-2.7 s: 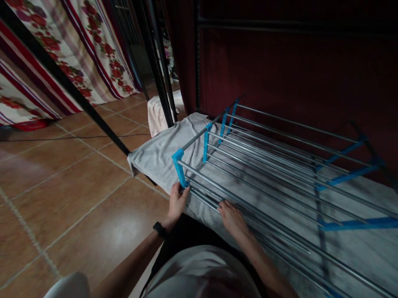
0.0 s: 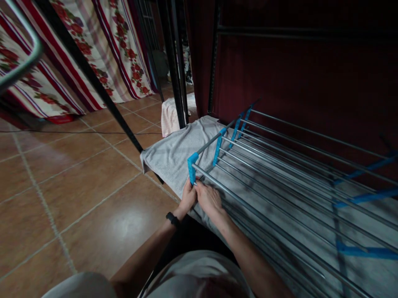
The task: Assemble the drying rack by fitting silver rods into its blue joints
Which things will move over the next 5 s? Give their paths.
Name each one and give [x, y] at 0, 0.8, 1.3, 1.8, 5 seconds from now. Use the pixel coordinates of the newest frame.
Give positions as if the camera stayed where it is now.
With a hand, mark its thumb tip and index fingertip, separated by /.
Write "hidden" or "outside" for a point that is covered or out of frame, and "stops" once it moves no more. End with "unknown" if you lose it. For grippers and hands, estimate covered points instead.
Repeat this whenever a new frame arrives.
drying rack with blue joints: [281, 190] [281, 191] [280, 189] [280, 192] [273, 175]
left hand: [197, 186]/[198, 181] [197, 188]/[199, 180] [197, 187]/[199, 180] [197, 186]/[197, 181] [229, 150]/[232, 146]
right hand: [197, 187]/[195, 184] [197, 189]/[195, 185] [196, 189]/[196, 183] [196, 187]/[196, 181] [251, 158]/[245, 157]

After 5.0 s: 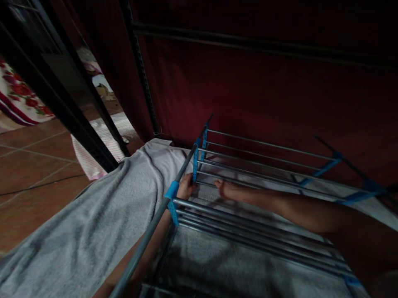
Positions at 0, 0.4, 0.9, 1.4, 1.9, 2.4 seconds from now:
right hand: [224, 190]/[216, 189] [216, 186]/[212, 187] [212, 187]/[212, 189] stops

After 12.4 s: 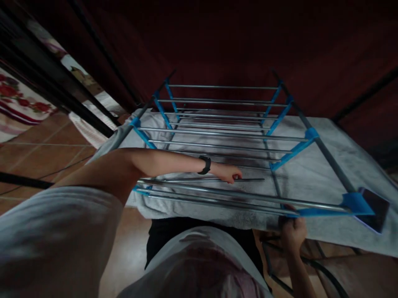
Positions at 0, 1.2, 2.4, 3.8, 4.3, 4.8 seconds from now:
drying rack with blue joints: hidden [215, 146] [220, 152] [221, 152] [207, 147] [205, 141]
silver rod: [202, 180] [192, 181] [207, 200] [207, 200] [203, 199] [204, 197]
left hand: [231, 184]/[239, 183] [225, 173]/[231, 173] [148, 200]/[150, 194] [152, 199]/[154, 195] [152, 195]/[151, 196] [171, 207]/[174, 199]

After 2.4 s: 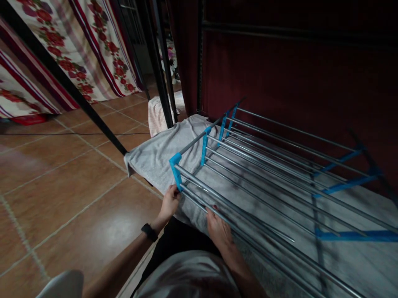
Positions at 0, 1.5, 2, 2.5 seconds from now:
drying rack with blue joints: [261, 184] [263, 183] [247, 171] [249, 165]
left hand: [180, 195]/[183, 190] [183, 195]/[186, 193] [183, 191]/[180, 191] [194, 212]/[200, 206]
right hand: [210, 216]/[206, 210] [210, 216]/[207, 216] [230, 233]/[231, 231] [243, 241]/[246, 241]

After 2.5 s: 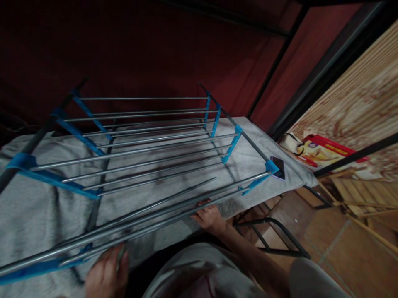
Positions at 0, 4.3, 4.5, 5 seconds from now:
silver rod: [171, 219] [157, 224] stops
left hand: [129, 257]/[132, 243] [134, 244]/[139, 237] stops
right hand: [191, 218]/[194, 215] [239, 200]/[240, 194] stops

